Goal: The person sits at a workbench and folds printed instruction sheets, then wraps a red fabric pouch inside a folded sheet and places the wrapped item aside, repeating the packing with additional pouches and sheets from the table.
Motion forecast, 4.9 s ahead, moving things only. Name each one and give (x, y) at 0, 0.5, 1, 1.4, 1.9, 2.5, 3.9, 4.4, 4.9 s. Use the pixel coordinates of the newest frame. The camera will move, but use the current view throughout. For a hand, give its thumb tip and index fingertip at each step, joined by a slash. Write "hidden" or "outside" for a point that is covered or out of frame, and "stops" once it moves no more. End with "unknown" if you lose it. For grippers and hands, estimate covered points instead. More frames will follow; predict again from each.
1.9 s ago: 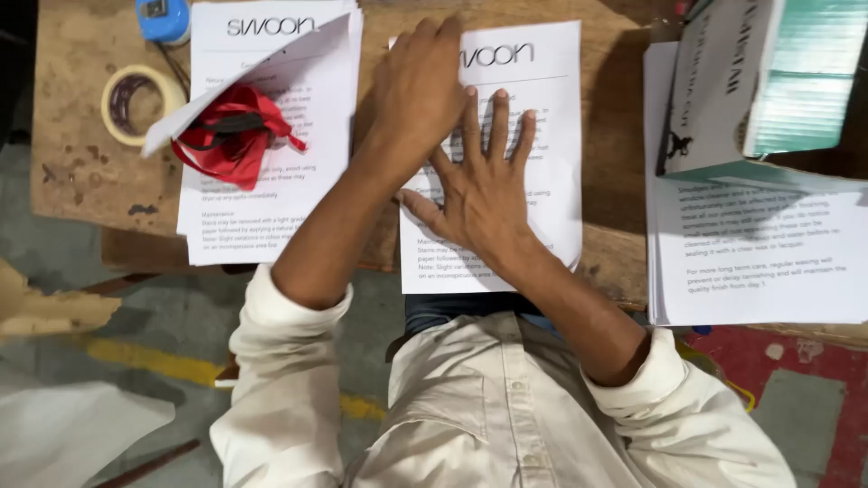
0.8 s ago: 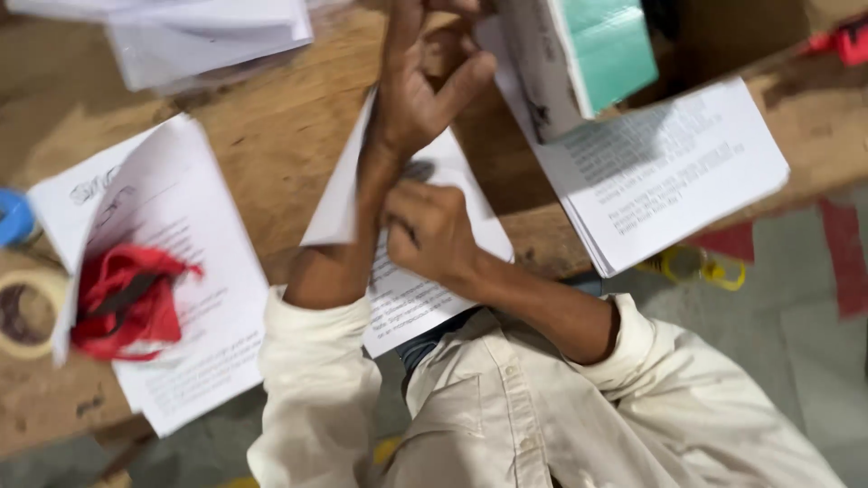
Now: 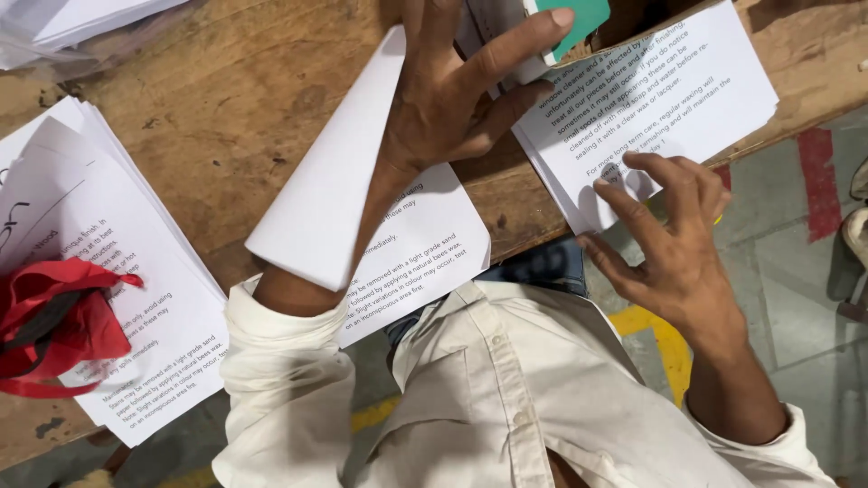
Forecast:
Swoon Metal Care sheet: (631, 95) (631, 105) (629, 106) (630, 106) (629, 105) (631, 102) (668, 162) (645, 189) (673, 171)
left hand: (516, 97)/(541, 43) (516, 102)/(547, 53) (516, 99)/(544, 53) (515, 96)/(543, 50) (522, 96)/(544, 49) (523, 96)/(543, 46) (559, 141)/(605, 134) (568, 145)/(554, 139) (560, 135)/(564, 147)
right hand: (582, 241)/(596, 186) (592, 239)/(598, 197) (591, 246)/(600, 191) (623, 236)/(633, 174) (615, 239)/(615, 191) (610, 227)/(606, 193) (686, 270)/(680, 246) (679, 322)/(659, 277) (727, 152)/(758, 121)

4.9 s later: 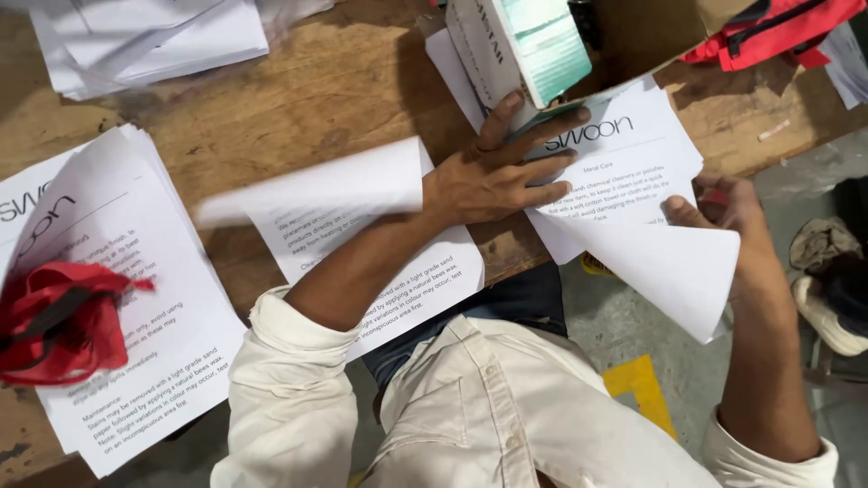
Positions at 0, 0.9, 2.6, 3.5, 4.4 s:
Swoon Metal Care sheet: (637, 217) (683, 247) (433, 237) (402, 222) (393, 212)
left hand: (544, 181)/(548, 190) (555, 182)/(586, 192) unknown
right hand: (679, 200)/(701, 178) (688, 244)/(681, 212) (435, 205)/(389, 187) (418, 171)/(385, 143) (418, 162)/(410, 122)

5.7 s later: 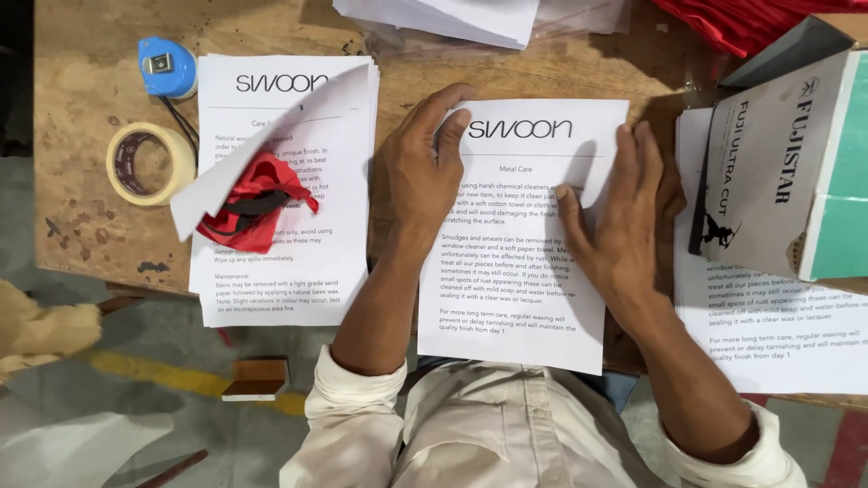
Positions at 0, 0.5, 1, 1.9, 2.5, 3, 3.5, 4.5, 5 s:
left hand: (467, 112)/(465, 87) (478, 123)/(490, 88) (488, 122)/(470, 80) (477, 114)/(470, 90) (469, 112)/(462, 91) (464, 91)/(463, 80) outside/(645, 17) (497, 1)/outside outside
right hand: (566, 189)/(625, 128) (591, 138)/(611, 91) (604, 148)/(609, 117) (583, 150)/(596, 106) (477, 197)/(487, 134) (459, 214)/(480, 155) (445, 259)/(427, 204) (546, 49)/(544, 19) outside

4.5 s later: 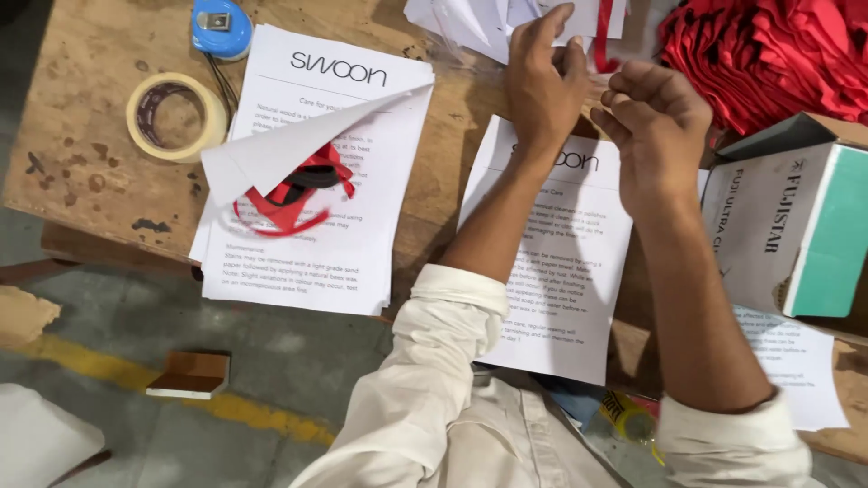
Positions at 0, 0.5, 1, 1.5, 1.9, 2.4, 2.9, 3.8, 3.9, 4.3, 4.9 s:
left hand: (574, 40)/(565, 7) (571, 31)/outside (568, 17)/outside (575, 20)/(569, 4) (579, 21)/(572, 9) (571, 15)/(566, 14) (561, 8)/(547, 13) (565, 14)/(562, 13) stops
right hand: (624, 94)/(630, 68) (608, 8)/outside outside (605, 6)/outside (606, 12)/outside (602, 17)/outside (614, 4)/outside (587, 2)/(586, 5) (588, 2)/(587, 2) (591, 4)/(588, 0) (595, 11)/(593, 13)

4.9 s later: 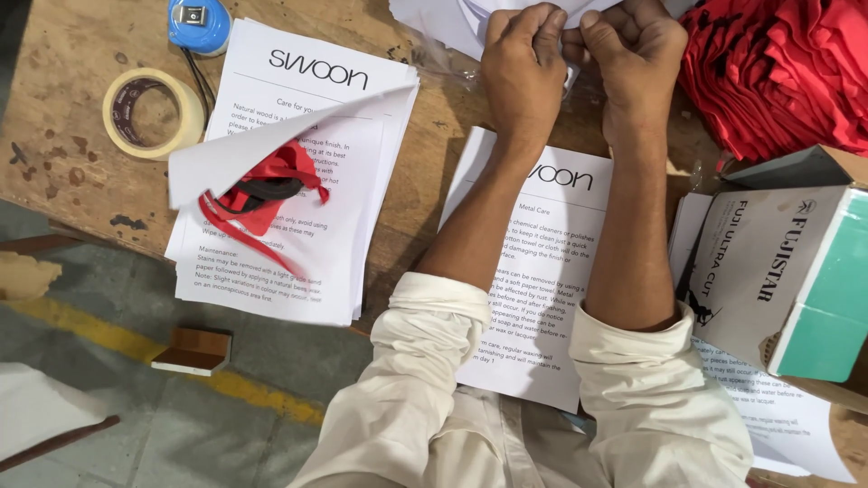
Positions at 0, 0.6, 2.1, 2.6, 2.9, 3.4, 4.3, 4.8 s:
Swoon Harring Media Unit sheet: hidden hidden hidden outside outside outside (553, 220) (536, 264)
left hand: (559, 16)/(555, 13) (558, 11)/(549, 8) (489, 32)/outside (466, 33)/outside (467, 30)/outside (485, 42)/outside (531, 74)/(518, 72) (540, 97)/(526, 100)
right hand: (590, 12)/(588, 15) (607, 21)/outside outside outside outside (466, 24)/(478, 9) (504, 312)/(532, 316) (468, 382)/(477, 328)

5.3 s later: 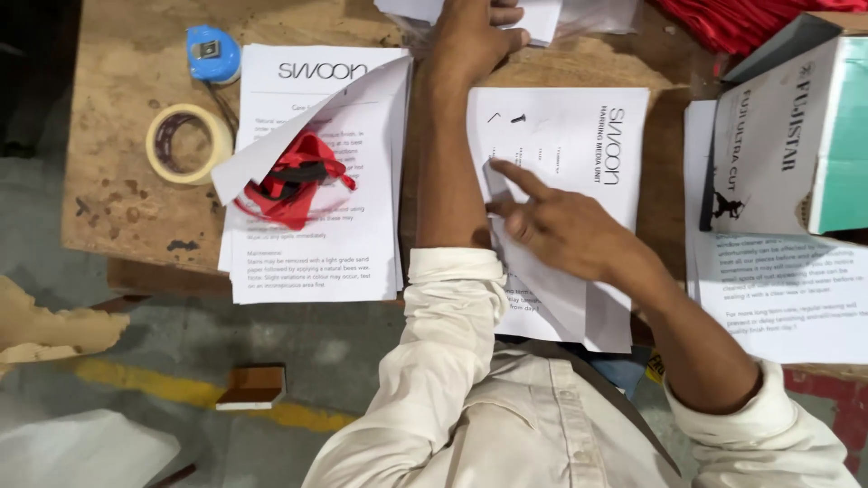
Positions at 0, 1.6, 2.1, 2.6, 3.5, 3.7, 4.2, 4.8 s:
Swoon Metal Care sheet: (532, 312) hidden hidden hidden hidden hidden (509, 278) (495, 286)
left hand: (523, 37)/outside (511, 103)/(519, 67) unknown
right hand: (509, 226)/(497, 205) (488, 271)/(489, 206) (515, 349)/(495, 292) (499, 357)/(482, 284) (541, 224)/(631, 153) (571, 168)/(660, 115) (593, 158)/(666, 106) (608, 191)/(626, 146)

